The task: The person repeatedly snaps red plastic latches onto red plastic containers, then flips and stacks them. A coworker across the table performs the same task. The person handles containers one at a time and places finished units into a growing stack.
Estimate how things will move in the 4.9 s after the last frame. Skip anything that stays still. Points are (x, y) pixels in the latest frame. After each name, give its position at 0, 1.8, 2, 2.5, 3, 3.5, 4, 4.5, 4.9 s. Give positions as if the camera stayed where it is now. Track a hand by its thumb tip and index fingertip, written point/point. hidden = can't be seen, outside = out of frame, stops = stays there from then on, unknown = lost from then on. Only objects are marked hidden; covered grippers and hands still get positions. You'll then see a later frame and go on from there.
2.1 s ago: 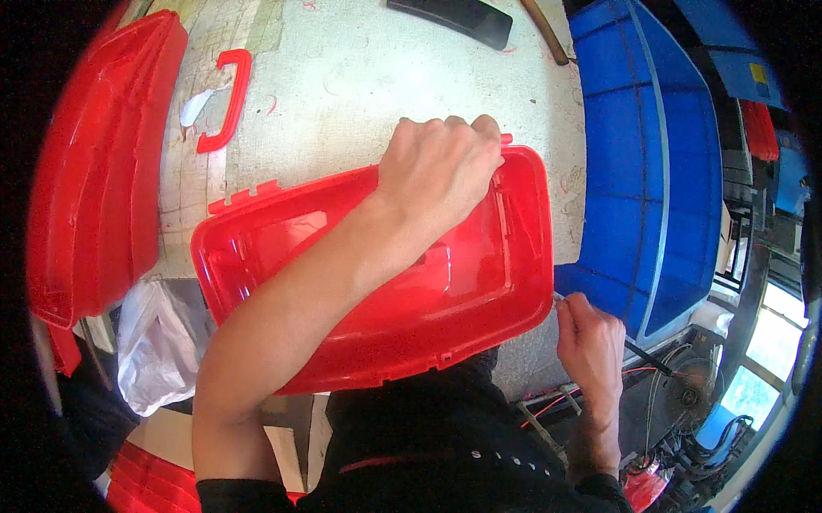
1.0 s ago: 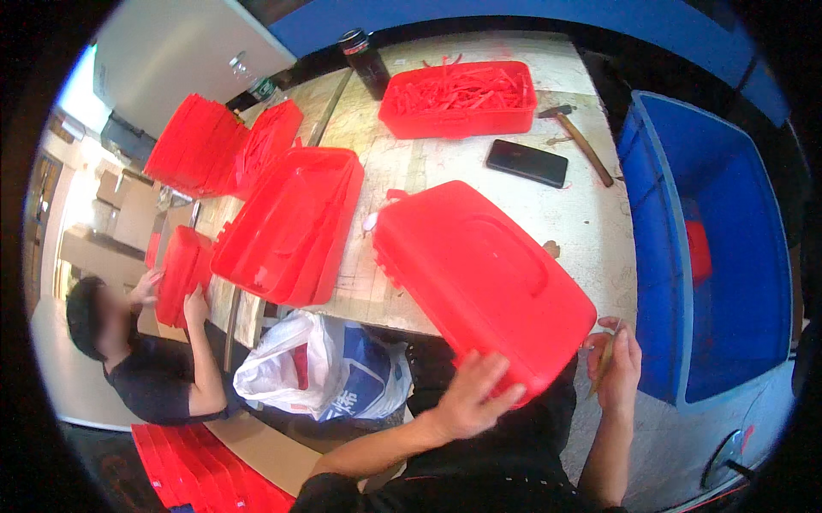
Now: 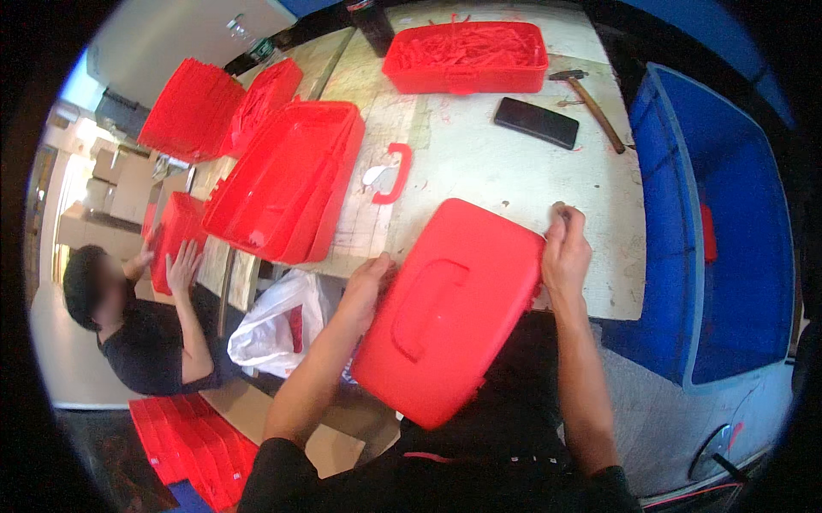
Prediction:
red plastic toolbox lid: (450, 312) (444, 300) (461, 276) (452, 289) (455, 284) (485, 292) (465, 307) (453, 324) (439, 349)
red plastic carry handle: (401, 174) (401, 174) (401, 174) (384, 169) (564, 267) (565, 309) (550, 326) (522, 359) (509, 382)
yellow trimming knife: hidden (503, 380) (597, 271) (598, 241) (598, 211) stops
left hand: (391, 254)/(405, 259) (414, 322)/(428, 301) (427, 287)/(452, 265) (396, 279)/(425, 277) (397, 291)/(422, 279) (441, 323)/(460, 304) (368, 136)/(413, 141) (513, 231)/(513, 249) (474, 241)/(477, 251)
right hand: (556, 222)/(562, 213) (511, 380)/(514, 390) (599, 270)/(594, 282) (428, 159)/(405, 154) (575, 270)/(568, 270) (557, 316)/(551, 322) (558, 332)/(538, 341) (515, 375)/(522, 369) (508, 399)/(516, 385)

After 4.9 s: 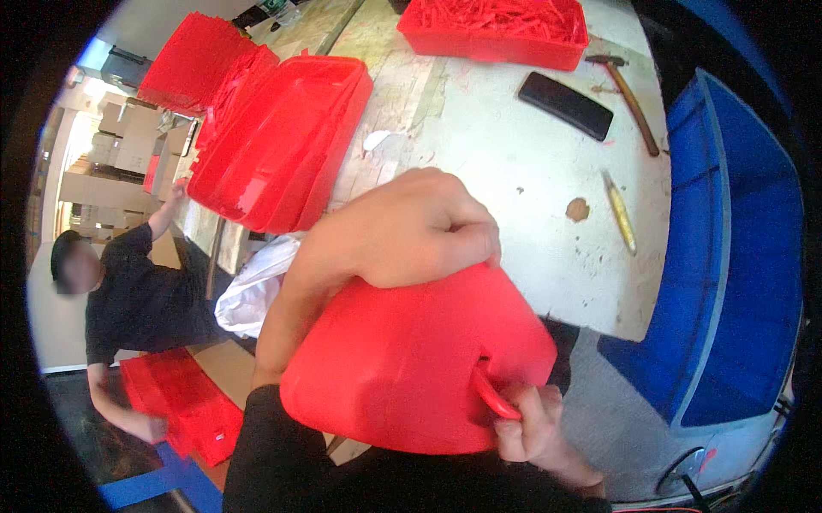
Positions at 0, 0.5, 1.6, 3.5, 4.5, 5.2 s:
red plastic toolbox lid: (421, 359) (408, 392) (488, 270) hidden hidden hidden
red plastic toolbox lid: (276, 139) (276, 139) (276, 139) (276, 139) (455, 232) (434, 229)
red plastic carry handle: (495, 398) (467, 428) (552, 365) hidden hidden hidden
left hand: (478, 246)/(480, 253) (444, 307)/(438, 306) (396, 405)/(425, 319) (317, 180)/(294, 131) (357, 232)/(348, 188) (435, 180)/(425, 122)
right hand: (490, 416)/(501, 402) (449, 445)/(473, 430) (580, 369)/(595, 280) unknown

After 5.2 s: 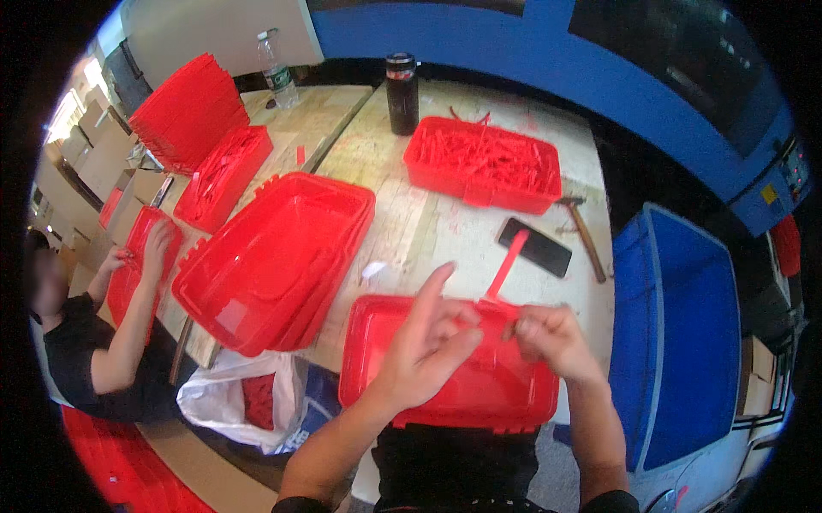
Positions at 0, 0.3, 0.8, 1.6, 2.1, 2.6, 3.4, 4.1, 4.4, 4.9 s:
red plastic toolbox lid: (456, 372) (456, 372) (458, 371) (470, 410) (474, 404) (489, 400) (496, 400) (496, 404) (494, 401) (499, 392)
red plastic latch strip: (506, 265) (536, 390) (594, 386) (546, 348) (515, 324) (517, 325) (511, 326) hidden hidden hidden
red plastic latch strip: (503, 309) (543, 357) (587, 412) hidden hidden hidden (580, 350) (584, 340) (578, 346) (577, 333)
left hand: (469, 336)/(456, 284) (513, 372)/(524, 374) (532, 352)/(542, 336) (501, 331)/(497, 316) (503, 327)/(494, 317) (500, 326)/(490, 317) (502, 324)/(491, 313) (500, 322)/(491, 313) (494, 321)/(490, 315) (499, 317)/(490, 308)
right hand: (517, 323)/(507, 332) (542, 398)/(541, 377) (603, 386)/(589, 395) (532, 342)/(532, 343) (527, 333)/(530, 337) (521, 330)/(531, 337) (514, 331)/(527, 331) (526, 329)/(530, 330) (525, 328)/(527, 330) (523, 322)/(526, 320)

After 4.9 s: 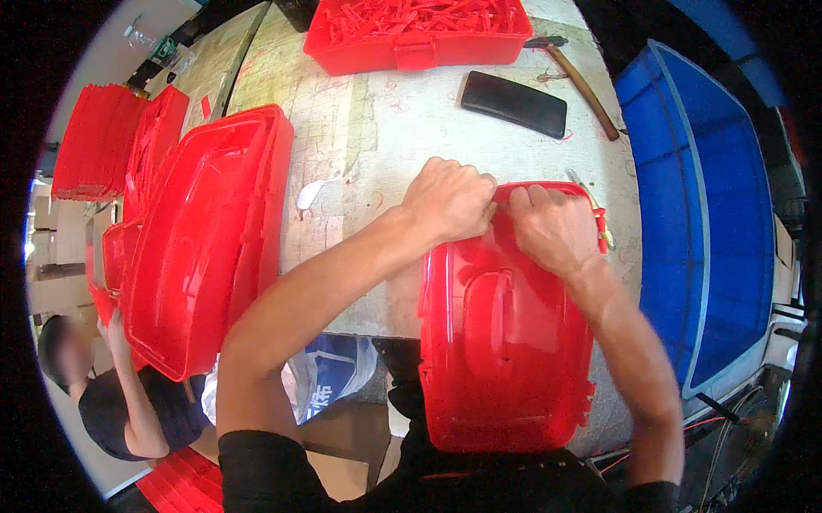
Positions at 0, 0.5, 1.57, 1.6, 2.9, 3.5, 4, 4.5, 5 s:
red plastic toolbox lid: (507, 321) (511, 319) (510, 314) (507, 311) (485, 321) (485, 321) (485, 362) (458, 323) (468, 298)
red plastic latch strip: (598, 214) (600, 194) hidden hidden (576, 212) (622, 327) (568, 233) (529, 203) (527, 205)
left hand: (488, 208)/(473, 197) (492, 203)/(480, 194) (485, 198)/(479, 187) (481, 197)/(477, 184) (460, 249)/(474, 194) (589, 305)/(616, 272) (448, 212)/(427, 188) (499, 214)/(497, 179) (507, 214)/(495, 191)
right hand: (521, 208)/(525, 204) (523, 200)/(528, 200) (527, 202)/(535, 197) (528, 200)/(538, 193) (602, 207)/(592, 189) (621, 336)/(614, 339) (576, 255)/(583, 251) (535, 215)/(554, 215) (535, 219)/(554, 226)

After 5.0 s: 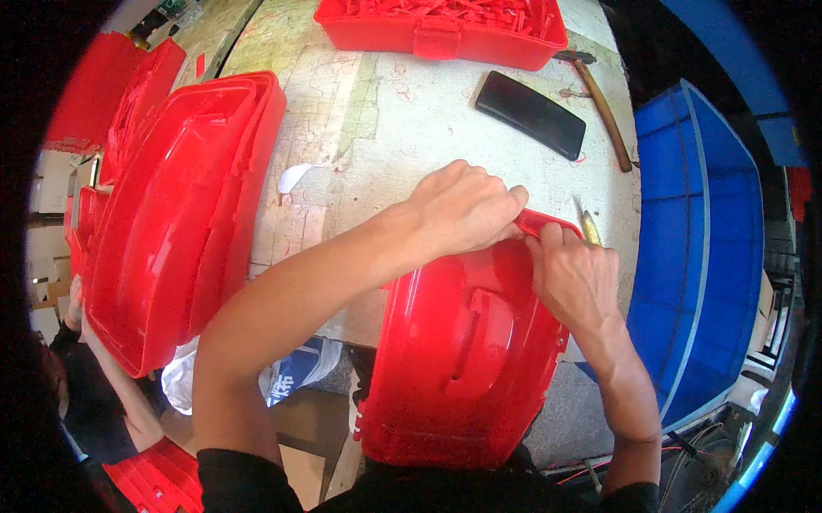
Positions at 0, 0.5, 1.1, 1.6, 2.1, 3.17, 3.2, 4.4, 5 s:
red plastic toolbox lid: (465, 340) (485, 338) (503, 344) (500, 349) (517, 345) (521, 351) (523, 351) (513, 348) (512, 348)
left hand: (506, 232)/(497, 205) (509, 223)/(497, 204) (506, 215)/(492, 198) (504, 213)/(492, 197) stops
right hand: (534, 242)/(553, 252) (534, 226)/(553, 238) (546, 222)/(551, 228) (539, 225)/(545, 234) (544, 224)/(540, 231) (549, 216)/(552, 205) (549, 217)/(552, 206) (547, 211)/(552, 212) (540, 203)/(545, 210)

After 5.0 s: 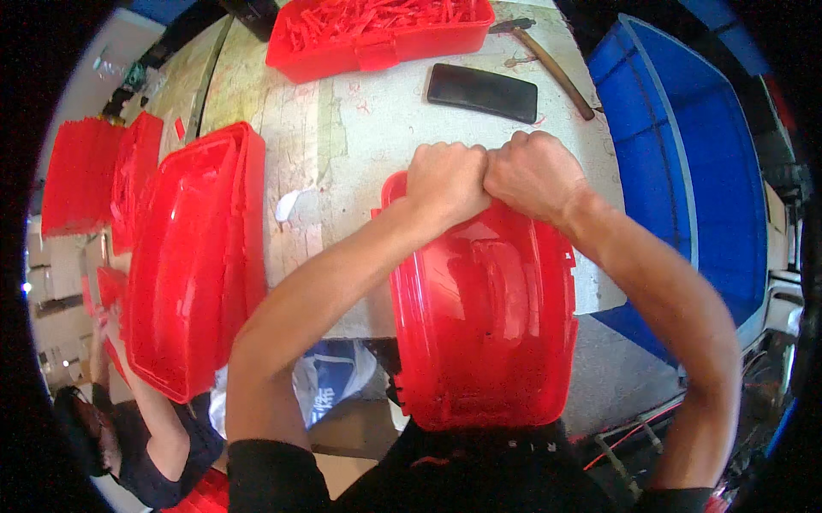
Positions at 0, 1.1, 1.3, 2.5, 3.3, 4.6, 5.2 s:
red plastic toolbox lid: (482, 301) (475, 292) (465, 293) (451, 251) (456, 297) (434, 306) (433, 303)
yellow trimming knife: hidden hidden (579, 200) hidden (568, 255) (560, 241) (573, 288)
left hand: (475, 184)/(472, 172) (369, 193)/(342, 150) (389, 218)/(364, 178) (449, 181)/(442, 156) (506, 222)/(492, 206) (502, 211)/(486, 204) (481, 195)/(481, 190)
right hand: (507, 172)/(514, 177) (528, 175)/(534, 159) (441, 195)/(435, 178) (566, 190)/(571, 176) (562, 261)/(558, 279) (568, 251)/(578, 263) (584, 297)/(593, 307)

